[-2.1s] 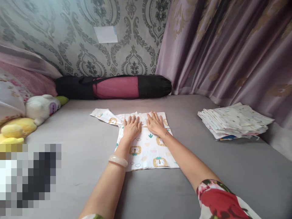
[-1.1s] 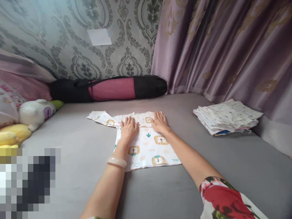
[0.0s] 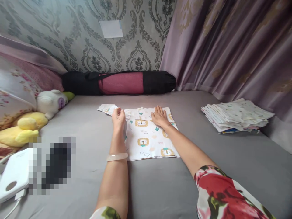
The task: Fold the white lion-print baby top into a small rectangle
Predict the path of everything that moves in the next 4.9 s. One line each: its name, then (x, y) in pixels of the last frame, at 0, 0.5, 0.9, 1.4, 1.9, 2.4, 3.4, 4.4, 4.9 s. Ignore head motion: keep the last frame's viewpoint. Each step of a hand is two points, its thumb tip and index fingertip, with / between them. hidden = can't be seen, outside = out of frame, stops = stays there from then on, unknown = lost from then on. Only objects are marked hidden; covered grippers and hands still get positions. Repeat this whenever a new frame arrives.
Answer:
left hand: (122, 110)/(122, 108) (115, 113)/(113, 112) (114, 113)/(113, 112) (104, 115)/(101, 114) (103, 111)/(106, 113) (100, 110)/(100, 108) (113, 99)/(112, 97) (151, 115)/(151, 110) (132, 122)/(129, 115)
right hand: (152, 113)/(156, 108) (138, 115)/(141, 108) (137, 114)/(140, 109) (115, 119)/(114, 120) (109, 118)/(105, 118) (131, 114)/(129, 113) (134, 104)/(132, 104) (152, 111)/(153, 108) (158, 112)/(160, 105)

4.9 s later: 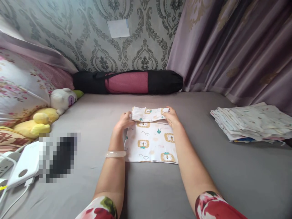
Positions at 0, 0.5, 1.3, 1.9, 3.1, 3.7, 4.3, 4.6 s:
left hand: (134, 122)/(132, 114) (131, 124)/(131, 120) (133, 118)/(132, 119) (137, 111)/(139, 110) (145, 113)/(139, 108) (147, 115)/(147, 110) (145, 115)/(143, 111) (140, 113)/(137, 109)
right hand: (161, 113)/(164, 106) (166, 113)/(168, 105) (167, 115)/(168, 108) (164, 111)/(163, 107) (155, 115)/(157, 110) (152, 115)/(151, 110) (157, 114)/(159, 110) (164, 113)/(168, 109)

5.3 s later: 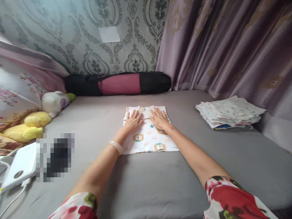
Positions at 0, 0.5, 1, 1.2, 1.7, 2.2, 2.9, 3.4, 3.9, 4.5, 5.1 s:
white lion-print baby top: (147, 129) (147, 129) (147, 129) (147, 129) (147, 130) (147, 130) (147, 121) (148, 119) (147, 116) stops
left hand: (143, 120)/(141, 113) (143, 124)/(142, 117) (130, 135)/(129, 125) (127, 138)/(124, 129) (121, 146)/(116, 148) (123, 148)/(117, 152) (122, 125)/(120, 124) (125, 114)/(125, 114) (126, 110)/(126, 110) stops
right hand: (151, 117)/(151, 110) (149, 123)/(148, 116) (165, 132)/(163, 125) (170, 135)/(168, 127) (177, 141)/(179, 142) (177, 143)/(181, 147) (179, 125)/(176, 120) (171, 112)/(170, 112) (168, 109)/(167, 110) (167, 107)/(167, 108) (169, 110)/(168, 109)

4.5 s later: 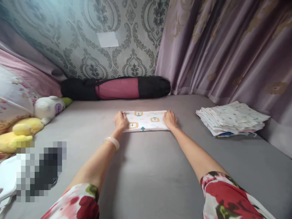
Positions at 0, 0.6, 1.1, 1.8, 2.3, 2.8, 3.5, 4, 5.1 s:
left hand: (124, 113)/(124, 114) (124, 115)/(123, 114) (142, 120)/(142, 114) (142, 120)/(139, 114) (136, 118)/(130, 115) (130, 118)/(127, 115) (132, 116)/(130, 112) (131, 118)/(128, 114) (142, 120)/(140, 114)
right hand: (166, 113)/(166, 113) (168, 115)/(167, 114) (145, 118)/(144, 113) (145, 120)/(146, 114) (152, 118)/(156, 113) (158, 116)/(162, 112) (157, 114)/(160, 109) (157, 116)/(160, 112) (147, 118)/(149, 112)

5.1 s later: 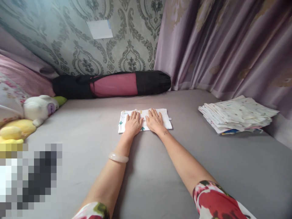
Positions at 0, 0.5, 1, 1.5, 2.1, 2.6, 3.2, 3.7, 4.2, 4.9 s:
left hand: (142, 118)/(139, 112) (142, 118)/(140, 112) (141, 119)/(144, 113) (121, 115)/(123, 114) (118, 115)/(119, 116) (114, 115)/(115, 115) (112, 114)/(112, 114) (112, 115)/(111, 114) (111, 117)/(109, 114) (112, 109)/(122, 108)
right hand: (147, 116)/(149, 110) (146, 116)/(147, 110) (143, 118)/(142, 113) (138, 117)/(139, 111) (135, 117)/(137, 111) (130, 117)/(133, 111) (123, 118)/(126, 112) (119, 118)/(122, 112) (117, 120)/(121, 114) unknown

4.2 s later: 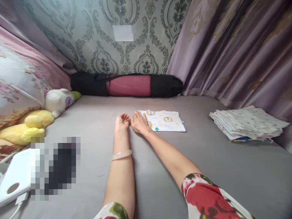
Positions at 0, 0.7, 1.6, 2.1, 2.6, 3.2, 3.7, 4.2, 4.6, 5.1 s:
left hand: (125, 115)/(124, 112) (128, 108)/(136, 108) (135, 110)/(141, 110) (136, 111)/(141, 111) (136, 110)/(141, 110) (136, 109)/(142, 111) (145, 115)/(143, 112) (156, 118)/(154, 113) (154, 117)/(152, 112) (143, 113)/(144, 114)

